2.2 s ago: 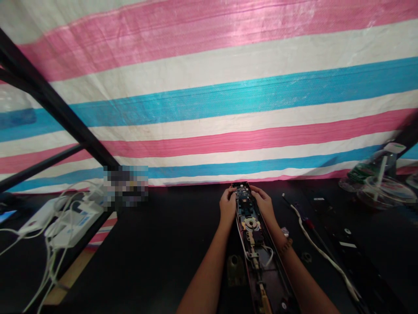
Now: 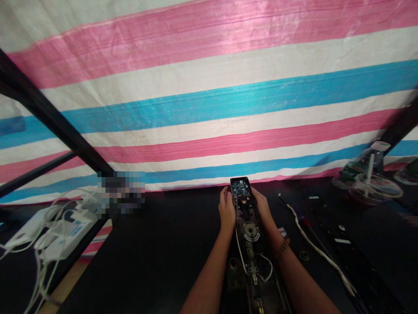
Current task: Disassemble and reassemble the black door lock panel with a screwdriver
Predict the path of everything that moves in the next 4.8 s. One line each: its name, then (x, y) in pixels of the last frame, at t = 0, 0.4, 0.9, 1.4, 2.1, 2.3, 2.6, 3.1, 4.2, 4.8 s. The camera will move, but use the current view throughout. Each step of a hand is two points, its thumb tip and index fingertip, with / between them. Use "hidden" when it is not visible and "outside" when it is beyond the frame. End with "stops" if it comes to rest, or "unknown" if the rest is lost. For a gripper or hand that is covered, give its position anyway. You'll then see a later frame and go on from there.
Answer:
right hand: (251, 189)/(245, 186) (251, 189)/(243, 187) (250, 188)/(245, 193) stops

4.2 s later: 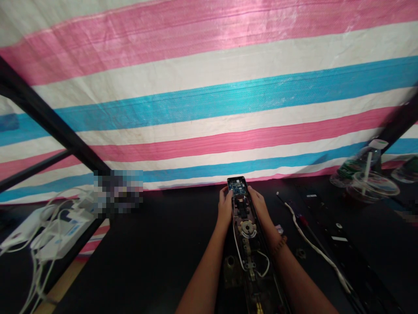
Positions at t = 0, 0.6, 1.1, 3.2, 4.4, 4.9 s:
right hand: (248, 187)/(244, 193) (248, 187)/(244, 193) (248, 187)/(244, 192) (249, 186)/(242, 191) (246, 190)/(243, 186) (249, 188)/(245, 182)

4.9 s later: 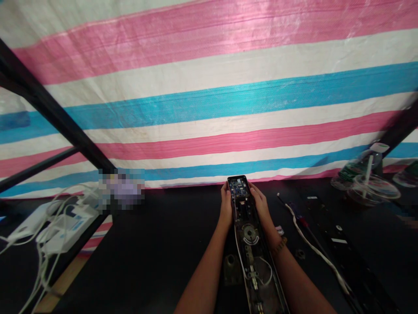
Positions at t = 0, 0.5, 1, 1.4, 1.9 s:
black door lock panel: (252, 246) (252, 244) (249, 238) (250, 239) (252, 241)

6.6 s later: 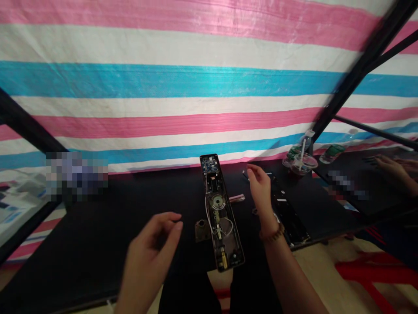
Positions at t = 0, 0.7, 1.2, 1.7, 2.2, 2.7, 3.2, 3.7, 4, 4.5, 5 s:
small metal plate with round hole: (202, 230) (204, 228) (209, 211) (221, 205) stops
long white cable: (278, 220) (278, 220) (278, 220) (278, 220) (271, 204) (270, 210) (268, 219) hidden hidden hidden hidden
left hand: (183, 225)/(182, 219) (202, 224)/(203, 220) (205, 208)/(203, 203) (220, 203)/(220, 197) (214, 212)/(208, 199) (211, 227)/(207, 216) (215, 227)/(207, 213) (215, 226)/(206, 213) (216, 227)/(206, 214) (214, 227)/(201, 209) (216, 228)/(214, 212)
right hand: (247, 173)/(245, 169) (228, 201)/(223, 194) (220, 204)/(213, 195) (252, 214)/(247, 207) (252, 179)/(250, 177) (237, 177)/(238, 178) (228, 164)/(224, 161) (220, 170)/(219, 172) stops

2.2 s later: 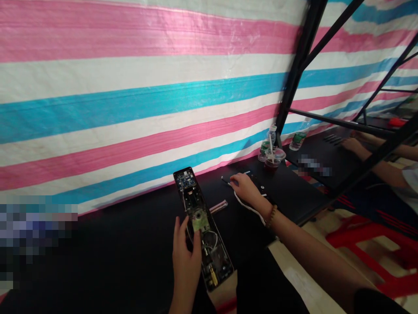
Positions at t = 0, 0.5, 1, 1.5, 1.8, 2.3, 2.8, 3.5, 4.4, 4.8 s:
long white cable: (248, 207) (246, 215) (242, 226) hidden hidden hidden hidden hidden hidden (223, 208)
left hand: (196, 231)/(189, 217) (196, 246)/(192, 235) (200, 245)/(192, 232) (200, 244)/(191, 232) (201, 245)/(191, 233) (199, 246)/(184, 229) (200, 246)/(198, 229) (199, 247)/(202, 232) (197, 245)/(192, 228) (198, 247)/(189, 229)
right hand: (231, 184)/(229, 182) (218, 184)/(220, 185) (203, 176)/(199, 173) (196, 183)/(196, 185) (196, 187)/(194, 189) (194, 187)/(194, 189) (196, 185)/(195, 187) (198, 185)/(196, 186) (198, 185)/(196, 187) (187, 205)/(189, 204)

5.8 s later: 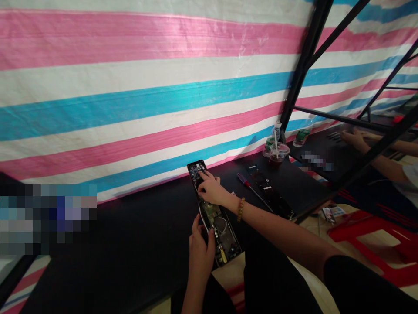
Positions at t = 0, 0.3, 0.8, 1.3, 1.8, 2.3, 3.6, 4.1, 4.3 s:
long white cable: (233, 194) hidden hidden hidden hidden hidden (262, 227) (240, 208) (240, 209)
left hand: (210, 229)/(199, 215) (210, 230)/(198, 216) (211, 230)/(199, 215) (211, 230)/(199, 215) (211, 230)/(197, 214) (203, 218)/(202, 220) (207, 226)/(204, 218) stops
right hand: (200, 194)/(198, 195) (202, 196)/(200, 197) (203, 194)/(200, 198) (202, 195)/(200, 198) (203, 195)/(198, 189) (202, 193)/(197, 189) (193, 179)/(192, 181) stops

